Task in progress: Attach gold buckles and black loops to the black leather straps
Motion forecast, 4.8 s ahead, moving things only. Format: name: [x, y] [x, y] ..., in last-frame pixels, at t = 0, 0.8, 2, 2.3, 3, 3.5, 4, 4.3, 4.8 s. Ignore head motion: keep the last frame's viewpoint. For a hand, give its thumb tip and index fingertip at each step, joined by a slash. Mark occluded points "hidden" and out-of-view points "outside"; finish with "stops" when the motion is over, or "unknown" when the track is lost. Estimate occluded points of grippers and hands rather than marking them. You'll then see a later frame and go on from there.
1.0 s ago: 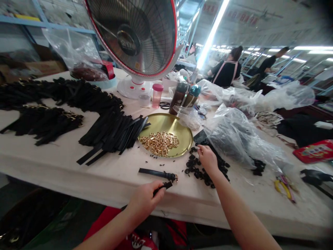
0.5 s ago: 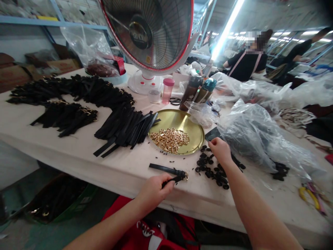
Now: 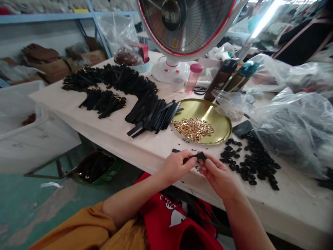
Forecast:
black leather strap with gold buckle: [195, 158] [192, 161] [201, 218] [203, 232] [197, 223] [188, 207] [187, 184] [183, 174] [188, 173]
small black leather loop: [201, 157] [199, 161] [209, 220] [209, 231] [203, 224] [194, 207] [187, 185] [186, 176] [191, 176]
left hand: [196, 159]/[196, 162] [193, 165]/[194, 168] [202, 225]/[199, 222] [205, 246]/[203, 238] [198, 235]/[201, 206] [185, 219]/[190, 191] [181, 187]/[183, 172] [183, 174]/[183, 165] [187, 174]/[184, 173]
right hand: [206, 161]/[202, 154] [203, 162]/[205, 159] [214, 226]/[210, 217] [216, 237]/[205, 218] [207, 232]/[204, 226] [196, 210]/[195, 209] unknown

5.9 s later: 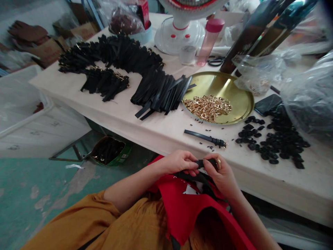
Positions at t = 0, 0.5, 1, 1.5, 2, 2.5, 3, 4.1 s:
black leather strap with gold buckle: [203, 163] [205, 173] [205, 171] [207, 170] [210, 168] [206, 166] [206, 167] [209, 165]
small black leather loop: [201, 163] [203, 173] [203, 171] [206, 170] [210, 169] [209, 166] [206, 167] [208, 164]
left hand: [199, 166]/[199, 165] [201, 175]/[203, 174] [200, 170]/[205, 168] [201, 169]/[206, 166] [204, 168]/[210, 166] [207, 170]/[206, 166] [205, 171]/[206, 166] [206, 165]/[205, 168]
right hand: [204, 161]/[205, 161] [203, 173]/[206, 174] [208, 171]/[207, 171] [209, 170]/[211, 172] [214, 165]/[214, 170] [213, 160]/[212, 163] [208, 163]/[209, 165] [211, 168]/[214, 165]

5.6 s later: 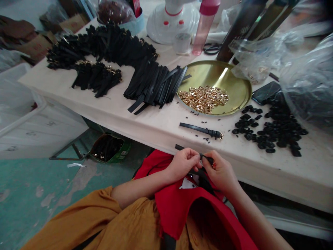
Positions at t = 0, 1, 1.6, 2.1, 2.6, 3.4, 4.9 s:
black leather strap with gold buckle: [201, 156] [201, 157] [200, 164] [200, 166] [201, 168] [199, 165] [201, 168]
small black leather loop: [201, 156] [201, 157] [201, 164] [201, 166] [200, 168] [199, 165] [200, 168]
left hand: [200, 156]/[200, 158] [205, 162]/[199, 167] [201, 169]/[197, 172] [199, 170]/[195, 174] [198, 170]/[194, 175] [197, 169]/[196, 171] [200, 170]/[198, 178]
right hand: [202, 159]/[204, 161] [204, 157]/[205, 161] [203, 164]/[205, 169] [204, 164]/[206, 170] [203, 169]/[203, 173] [202, 165]/[203, 170] [203, 167]/[205, 173]

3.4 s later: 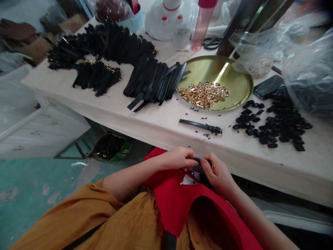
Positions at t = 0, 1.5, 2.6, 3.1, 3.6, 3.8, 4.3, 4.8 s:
left hand: [197, 164]/[195, 167] [199, 166]/[197, 174] [200, 165]/[197, 170] [199, 164]/[194, 170] [200, 167]/[195, 173] [203, 170]/[196, 177] [200, 169]/[197, 176] [197, 172]/[197, 178]
right hand: [201, 161]/[203, 166] [203, 162]/[204, 169] [205, 159]/[202, 157] [200, 165]/[199, 163] [201, 166]/[199, 163] [199, 167]/[200, 164] [200, 169]/[202, 165] [206, 165]/[204, 164]

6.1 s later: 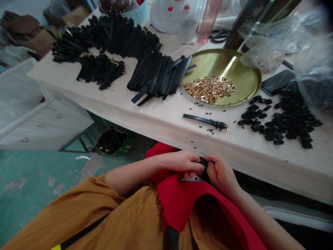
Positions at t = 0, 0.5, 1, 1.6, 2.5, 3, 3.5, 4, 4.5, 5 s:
black leather strap with gold buckle: [202, 162] [201, 162] [201, 161] [203, 166] [203, 166] [201, 167] [200, 167] [200, 163] [198, 171] [203, 162]
left hand: [205, 170]/[199, 172] [200, 166]/[195, 167] [202, 167]/[195, 170] [203, 173]/[199, 179] [200, 171]/[196, 176] [198, 172]/[195, 176] [196, 172]/[194, 175] [199, 174]/[193, 172] [198, 181]/[197, 178] [200, 166]/[195, 171]
right hand: [209, 164]/[203, 161] [208, 162]/[205, 169] [206, 165]/[204, 167] [208, 169]/[203, 164] [207, 168]/[201, 163] [200, 174]/[201, 167] [198, 173]/[199, 169] [197, 173]/[198, 169] [200, 180]/[201, 178] [198, 168]/[202, 170]

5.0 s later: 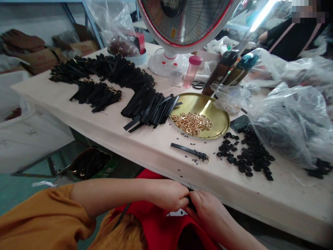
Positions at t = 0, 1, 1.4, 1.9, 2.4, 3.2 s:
black leather strap with gold buckle: [189, 197] [189, 142] [186, 142] [184, 145] [200, 149] [197, 149]
small black leather loop: hidden [192, 143] [189, 144] [188, 147] [205, 149] [201, 150]
left hand: [187, 203]/[182, 208] [187, 143]/[184, 145] [183, 143]/[185, 147] [183, 147]/[183, 151] [199, 150]/[197, 150] [196, 151]/[195, 150]
right hand: [185, 204]/[189, 207] [192, 145]/[190, 143] [184, 145]/[186, 143] [187, 151]/[187, 149] [203, 152]/[199, 148] [199, 154]/[195, 143]

